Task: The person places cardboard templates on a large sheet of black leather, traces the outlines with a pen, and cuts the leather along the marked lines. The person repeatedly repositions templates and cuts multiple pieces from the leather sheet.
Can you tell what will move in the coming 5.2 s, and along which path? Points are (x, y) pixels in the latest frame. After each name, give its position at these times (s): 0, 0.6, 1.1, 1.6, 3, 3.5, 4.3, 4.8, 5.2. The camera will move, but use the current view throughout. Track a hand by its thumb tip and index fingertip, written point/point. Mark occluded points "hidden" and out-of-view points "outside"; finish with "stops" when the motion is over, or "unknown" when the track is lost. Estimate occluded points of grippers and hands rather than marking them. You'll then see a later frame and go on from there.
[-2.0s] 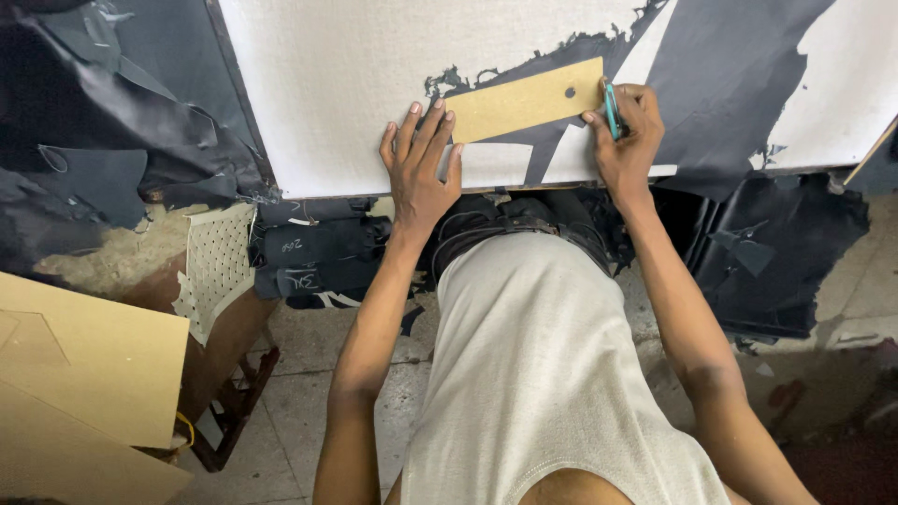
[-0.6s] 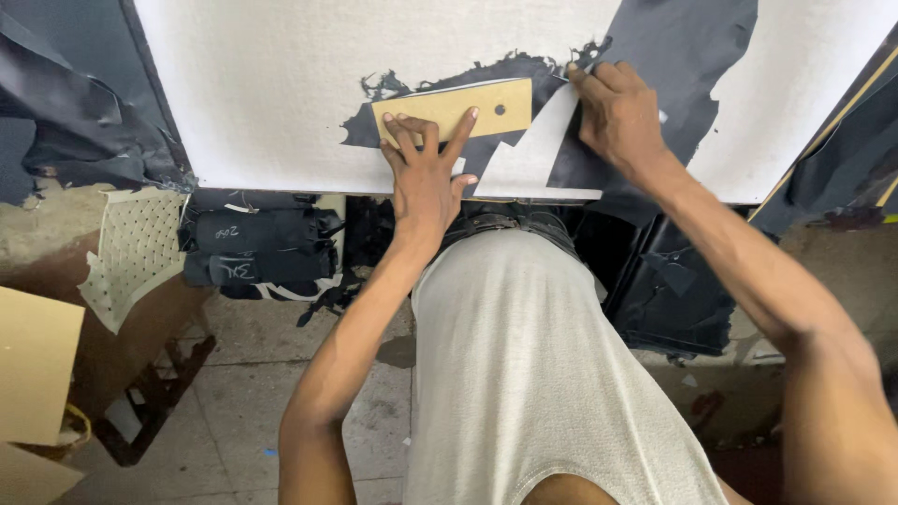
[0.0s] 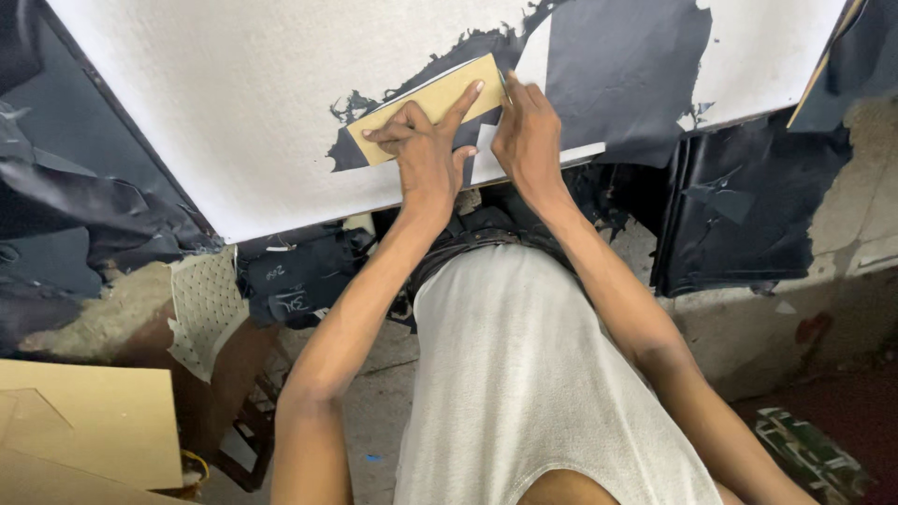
teal cutting knife: (504, 84) (518, 199) hidden hidden (756, 79) (830, 44) outside outside outside
short cardboard template with hole: (427, 109) (471, 91) (491, 95) (475, 93) (550, 99) outside stops
ragged black leather sheet: (624, 70) (624, 70) (624, 70) (624, 70) (624, 70) outside (620, 51) (613, 79) (545, 91)
short rectangular black leather piece: hidden hidden hidden hidden (600, 39) outside stops
ragged narrow black leather scrap: (442, 59) (442, 59) (442, 59) (442, 59) (442, 59) (442, 59) (466, 78) hidden hidden
T-shaped black leather scrap: hidden hidden hidden (485, 129) (485, 129) (485, 129) (469, 140) (455, 194) hidden
small triangular black leather scrap: hidden hidden hidden hidden (314, 157) (314, 157) (314, 157) (351, 164) hidden
left hand: (469, 152)/(474, 83) (429, 125)/(482, 62) (404, 115)/(457, 81) (411, 107)/(459, 73) (655, 63)/(640, 38) outside (457, 122)/(469, 111) (369, 176)/(351, 175) (563, 251)/(565, 225)
right hand: (513, 117)/(509, 85) (532, 206)/(520, 192) (393, 141)/(386, 115) (424, 183)/(398, 148) (752, 94)/(754, 83) (815, 43)/(823, 15) outside outside outside

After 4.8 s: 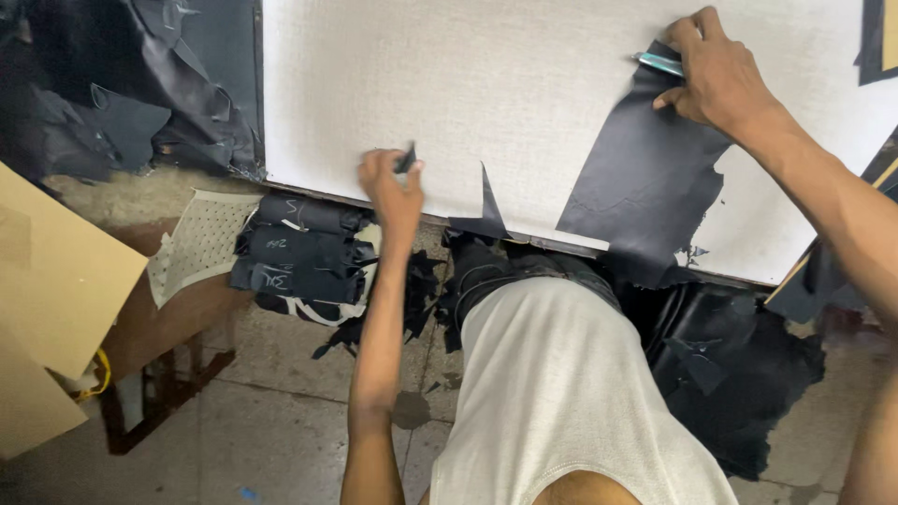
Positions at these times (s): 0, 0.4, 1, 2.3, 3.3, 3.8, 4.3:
teal cutting knife: (659, 63) (531, 29) (750, 176) (776, 78) (775, 311) (787, 329) (797, 313)
long cardboard template with hole: (814, 250) (814, 250) (814, 250) (814, 250) (814, 250) outside outside
ragged black leather sheet: (648, 168) (603, 137) (526, 125) (542, 137) (576, 139) (574, 130) (572, 138)
left hand: (420, 168)/(407, 160) (559, 299)/(568, 278) (425, 120)/(400, 97) (718, 195)/(724, 131) (485, 166)/(461, 130) (477, 160)/(458, 126) (492, 167)/(476, 128)
right hand: (666, 104)/(676, 57) (568, 49)/(544, 27) (695, 166)/(738, 175) (771, 69)/(777, 71) (761, 291)/(771, 301) (821, 324)/(820, 304) (853, 295)/(835, 292)

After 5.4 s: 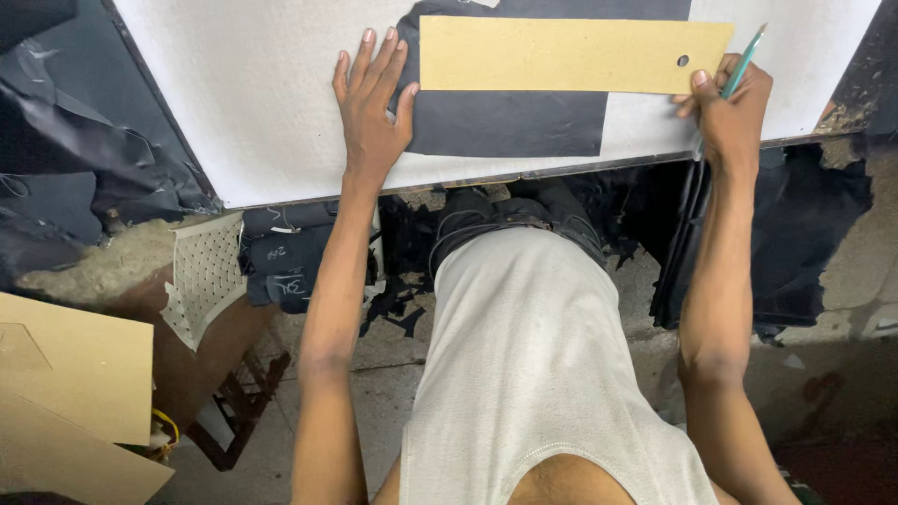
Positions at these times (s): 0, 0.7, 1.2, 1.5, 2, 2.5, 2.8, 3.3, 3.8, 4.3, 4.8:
teal cutting knife: (744, 63) (717, 76) (713, 71) (717, 66) (715, 71) (712, 59) (714, 23) (459, 50) (647, 31) (673, 37) (689, 111)
long cardboard template with hole: (572, 55) (549, 58) (551, 64) (558, 65) (552, 64) (550, 60) (534, 52) (480, 56) (482, 63) (526, 73) (552, 64)
ragged black leather sheet: (512, 119) (511, 21) stops
left hand: (413, 84)/(404, 43) (416, 111)/(406, 62) (421, 122)/(406, 74) (430, 158)/(419, 134) (408, 143)/(405, 110) (406, 140)/(405, 121) (419, 139)/(410, 99) (486, 163)/(457, 104) (475, 161)/(465, 98) (597, 96)/(617, 32) (616, 79)/(671, 9)
right hand: (697, 70)/(692, 70) (675, 79)/(685, 64) (670, 85)/(688, 56) (676, 82)/(690, 57) (670, 75)/(684, 55) (667, 65)/(682, 48) (693, 33)/(702, 7) (392, 88)/(363, 60) (575, 68)/(548, 29) (677, 47)/(678, 21) (690, 117)/(693, 96)

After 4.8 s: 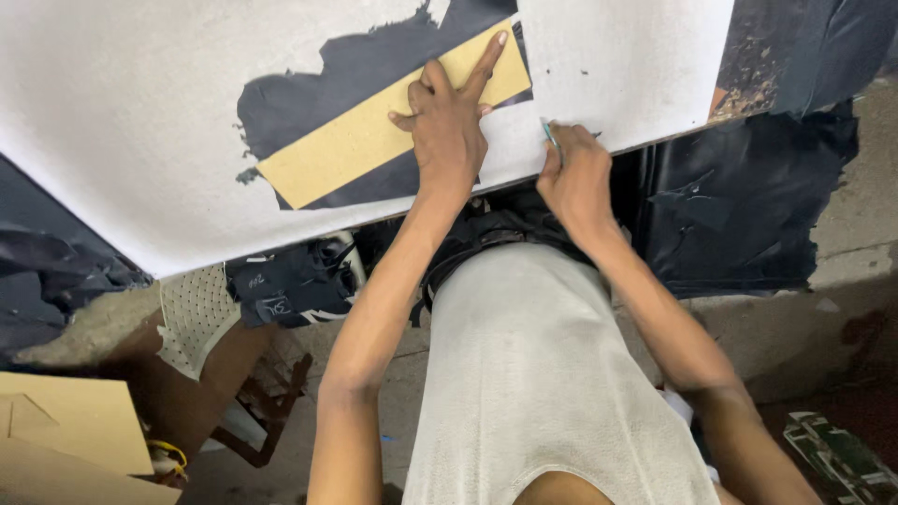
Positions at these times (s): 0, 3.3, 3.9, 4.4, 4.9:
teal cutting knife: (550, 135) (437, 149) (400, 172) (473, 167) (553, 161)
long cardboard template with hole: (386, 119) (363, 147) (356, 145) (328, 153) (172, 291)
left hand: (479, 107)/(499, 40) (357, 104)/(374, 81) (338, 111)/(386, 68) (337, 137)/(352, 66) (266, 294)/(253, 287)
right hand: (552, 140)/(551, 118) (471, 155)/(434, 138) (353, 205)/(326, 192) (697, 47)/(687, 21) (545, 164)/(556, 158)

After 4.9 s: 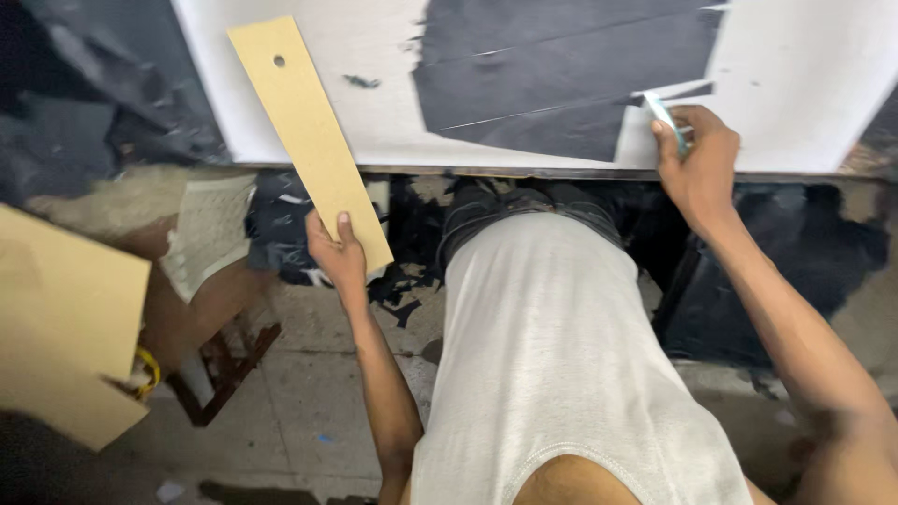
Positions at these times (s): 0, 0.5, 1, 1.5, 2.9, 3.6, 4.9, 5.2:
teal cutting knife: (666, 122) (645, 108) (706, 241) (673, 269) hidden outside (634, 191) outside
long cardboard template with hole: (309, 147) outside outside hidden hidden hidden hidden hidden
ragged black leather sheet: (561, 28) (561, 28) (561, 28) (561, 28) (561, 28) (561, 28) outside outside
long black leather strip: (561, 73) (561, 73) (561, 73) (605, 0) (536, 23) outside (623, 78) outside
tapered black leather offcut: (547, 136) (564, 119) (658, 200) hidden hidden hidden hidden hidden
left hand: (343, 209)/(331, 199) outside (329, 79)/(332, 60) (443, 84)/(426, 55) (377, 94)/(358, 67) (422, 45)/(378, 15) (446, 4)/outside (377, 50)/(372, 33)
right hand: (658, 123)/(668, 121) (622, 132)/(632, 136) (686, 248)/(697, 255) (660, 271)/(667, 269) unknown

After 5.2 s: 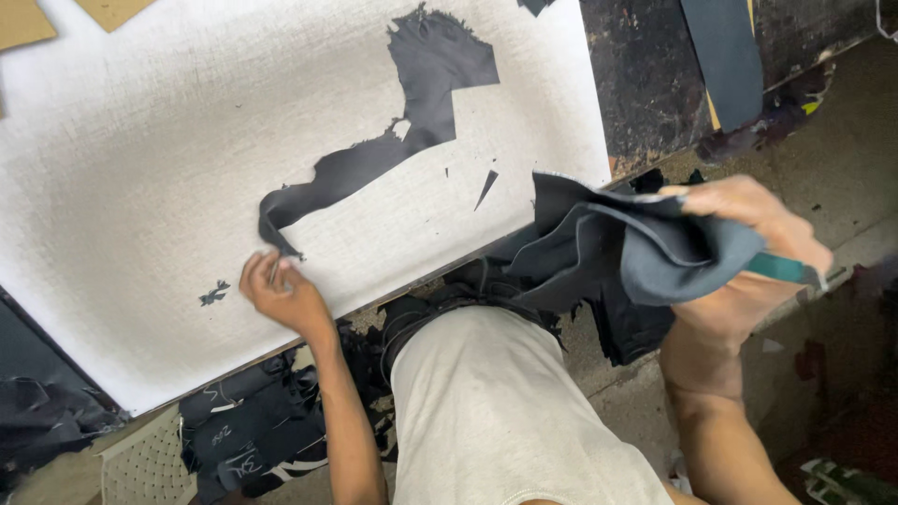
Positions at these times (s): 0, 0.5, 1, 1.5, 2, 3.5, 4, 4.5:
teal cutting knife: (780, 268) outside outside (466, 72) (550, 67) hidden (368, 244) (430, 224)
short cardboard template with hole: outside outside outside outside outside hidden (351, 220) (369, 226)
ragged black leather sheet: (372, 154) (351, 171) (351, 171) (374, 184) (398, 235) (225, 388) stops
long black leather strip: (617, 252) outside outside hidden hidden hidden hidden hidden
left hand: (286, 261)/(278, 253) (418, 241)/(395, 214) (451, 206)/(454, 188) (305, 232)/(234, 235) (310, 267)/(303, 279) (325, 282)/(291, 264) (316, 284)/(275, 273) (316, 281)/(306, 266)
right hand: (640, 245)/(681, 193) outside outside (448, 99)/(477, 91) (525, 113)/(534, 102) unknown

